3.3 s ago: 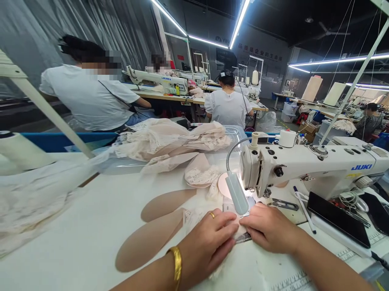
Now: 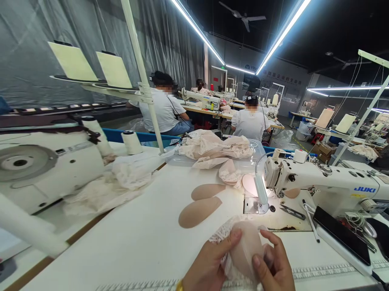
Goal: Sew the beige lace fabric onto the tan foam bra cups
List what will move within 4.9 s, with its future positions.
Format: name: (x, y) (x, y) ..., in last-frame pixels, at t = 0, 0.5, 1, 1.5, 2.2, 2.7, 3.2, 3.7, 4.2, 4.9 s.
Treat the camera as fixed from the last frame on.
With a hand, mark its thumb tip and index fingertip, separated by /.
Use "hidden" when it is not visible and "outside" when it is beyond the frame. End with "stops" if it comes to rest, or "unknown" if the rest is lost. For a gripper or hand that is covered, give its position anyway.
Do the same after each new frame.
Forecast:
lace-covered bra cup: (244, 249) (258, 245) (253, 233) (253, 232) (257, 226) (257, 224) (260, 219) (261, 215) stops
left hand: (243, 228)/(246, 224) (240, 267)/(238, 267) (244, 237)/(246, 243) (242, 232)/(247, 238) (242, 221)/(246, 228) (246, 216)/(246, 225) (254, 210)/(254, 219) unknown
right hand: (255, 257)/(256, 234) (262, 233)/(259, 236) (271, 217)/(266, 224) (270, 216)/(262, 222) (271, 218)/(262, 221) (267, 226)/(259, 230) (274, 219)/(264, 218) (276, 212)/(268, 209) (267, 218)/(261, 216) (275, 216)/(267, 218)

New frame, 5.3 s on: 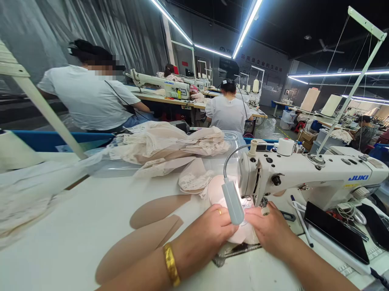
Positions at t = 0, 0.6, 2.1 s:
right hand: (257, 222)/(244, 222) (262, 221)/(248, 216) (257, 230)/(248, 234)

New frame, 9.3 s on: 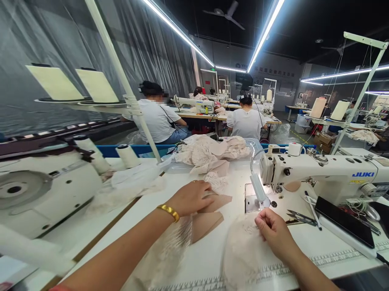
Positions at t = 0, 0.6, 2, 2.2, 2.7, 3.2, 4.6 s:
tan foam bra cup: (214, 202) (223, 192) (244, 208) (243, 218) (253, 213) (255, 212) (258, 212)
beige lace fabric piece: (246, 251) (249, 251) (252, 215) (247, 225) (255, 221) stops
left hand: (212, 198)/(209, 196) (226, 193)/(221, 199) (233, 206)/(232, 214) (239, 226)/(236, 234) (247, 217)/(247, 227) (249, 217)/(255, 220) (254, 204)/(256, 209)
right hand: (254, 217)/(259, 227) (258, 214)/(261, 223) (266, 211)/(258, 205) (259, 218)/(256, 223) (268, 218)/(261, 223) (268, 220)/(259, 224) (269, 212)/(267, 216)

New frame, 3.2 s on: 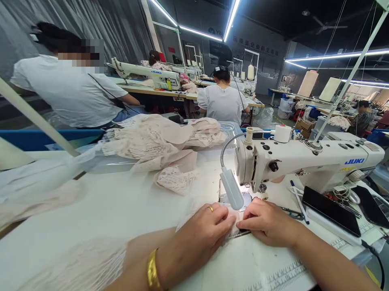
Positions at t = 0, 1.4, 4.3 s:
tan foam bra cup: (231, 223) (236, 218) (221, 253)
beige lace fabric piece: (234, 228) (235, 224) (214, 247)
left hand: (223, 224)/(233, 227) (231, 205)/(235, 209) outside/(226, 268)
right hand: (249, 223)/(238, 231) (251, 211)/(248, 217) (240, 269)/(240, 241)

